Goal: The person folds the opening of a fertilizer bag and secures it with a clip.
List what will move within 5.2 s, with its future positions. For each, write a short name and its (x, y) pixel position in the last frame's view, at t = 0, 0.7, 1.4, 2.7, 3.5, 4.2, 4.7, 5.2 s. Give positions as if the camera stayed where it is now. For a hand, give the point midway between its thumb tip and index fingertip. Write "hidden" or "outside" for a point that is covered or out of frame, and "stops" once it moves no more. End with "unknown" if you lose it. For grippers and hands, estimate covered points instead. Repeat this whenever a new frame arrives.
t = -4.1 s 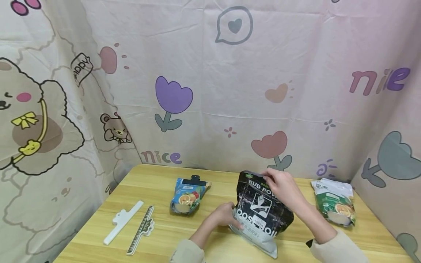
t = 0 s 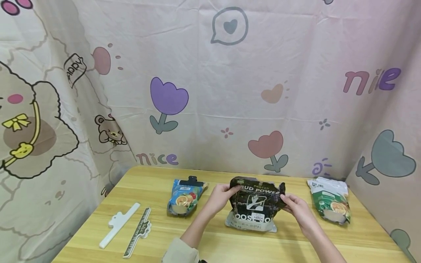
black and white fertilizer bag: (254, 207) (254, 205) (251, 210) (252, 218) (249, 210) stops
left hand: (237, 192) (235, 191) (241, 191) (242, 207) (237, 199) (243, 204) (242, 201) (234, 199)
right hand: (278, 199) (280, 190) (263, 201) (254, 212) (249, 203) (246, 200) (250, 199) (256, 197)

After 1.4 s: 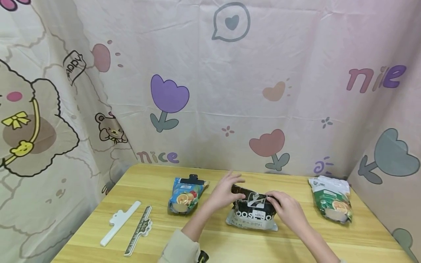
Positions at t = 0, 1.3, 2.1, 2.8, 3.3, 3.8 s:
left hand: (242, 190) (243, 206) (238, 198) (244, 203) (243, 200) (235, 198)
right hand: (264, 200) (255, 211) (250, 202) (247, 199) (251, 197) (257, 196)

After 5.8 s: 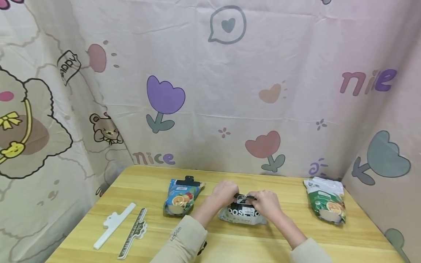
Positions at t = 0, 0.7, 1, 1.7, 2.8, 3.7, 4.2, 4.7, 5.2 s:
left hand: (231, 201) (232, 201) (233, 202) (236, 196) (233, 194) (225, 195) (231, 200) stops
right hand: (244, 203) (243, 203) (241, 201) (242, 197) (253, 197) (260, 196) (244, 199) (243, 202) (243, 202)

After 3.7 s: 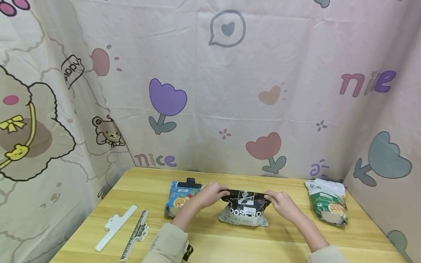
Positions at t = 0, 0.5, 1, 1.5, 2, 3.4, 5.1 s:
left hand: (226, 197) (232, 201) (235, 202) (234, 201) (234, 202) (235, 203) (206, 189)
right hand: (261, 197) (246, 200) (244, 204) (244, 204) (249, 203) (260, 202) (261, 200)

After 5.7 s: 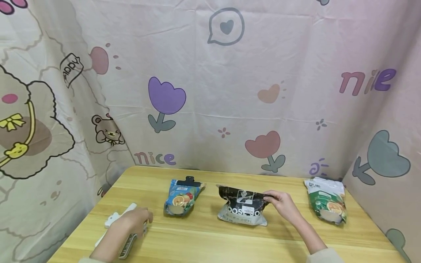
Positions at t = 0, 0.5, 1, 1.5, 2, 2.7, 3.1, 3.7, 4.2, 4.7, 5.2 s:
white clip with black patterned bar: (134, 235) (138, 233) (145, 236) (149, 231) (158, 224) (184, 194) (197, 182) (220, 172) (232, 174) (239, 178) (245, 186)
left hand: (140, 233) (140, 232) (144, 235) (143, 230) (149, 224) (171, 197) (188, 186) (210, 173) (221, 176) (231, 178) (241, 189)

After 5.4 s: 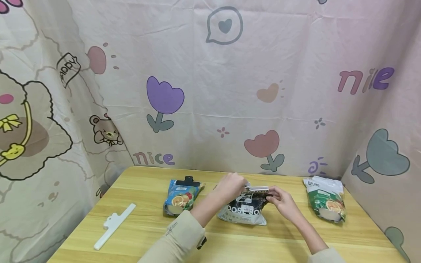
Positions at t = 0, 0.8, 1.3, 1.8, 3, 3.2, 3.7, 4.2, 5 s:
black and white fertilizer bag: (243, 207) (245, 208) (245, 208) (242, 206) (241, 205) (242, 204) (243, 202) (240, 198) (241, 198)
left hand: (242, 191) (246, 189) (244, 190) (218, 190) (228, 197) (227, 198) (226, 201) (223, 202) (226, 205)
right hand: (264, 196) (264, 194) (264, 195) (264, 195) (264, 194) (260, 204) (255, 211) stops

